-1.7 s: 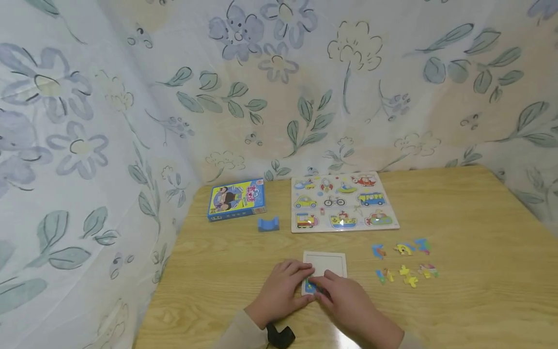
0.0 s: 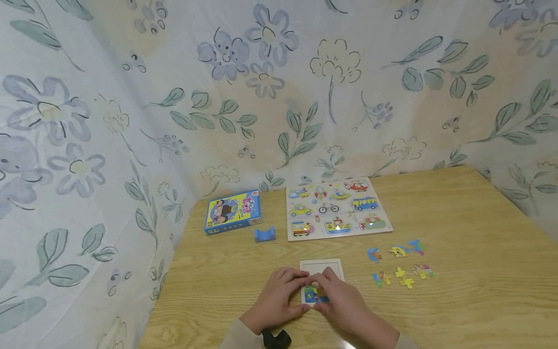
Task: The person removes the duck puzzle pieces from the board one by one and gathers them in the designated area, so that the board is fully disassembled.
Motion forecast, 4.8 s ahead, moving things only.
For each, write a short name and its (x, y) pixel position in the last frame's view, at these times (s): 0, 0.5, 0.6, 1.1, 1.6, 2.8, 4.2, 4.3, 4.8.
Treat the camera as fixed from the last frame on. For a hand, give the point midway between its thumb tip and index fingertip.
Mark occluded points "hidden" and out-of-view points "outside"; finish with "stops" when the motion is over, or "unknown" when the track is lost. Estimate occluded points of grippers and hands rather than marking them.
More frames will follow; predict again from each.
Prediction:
blue and green corner puzzle piece: (311, 294) (316, 294) (317, 294) (336, 284) (384, 306) (396, 316) stops
right hand: (312, 298) (317, 289) (317, 287) (337, 279) (387, 306) (375, 301) (329, 299) (330, 299) (331, 295)

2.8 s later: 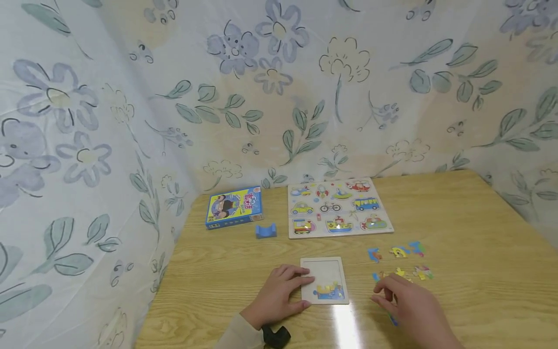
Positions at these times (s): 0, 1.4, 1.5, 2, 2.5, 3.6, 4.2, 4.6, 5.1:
yellow and blue edge puzzle piece: (323, 292) (325, 291) (325, 291) (324, 292) (386, 289) (411, 311) (411, 308) stops
right hand: (377, 301) (330, 297) (330, 297) (332, 293) (392, 287) (416, 307) (417, 297) (361, 296) (336, 294)

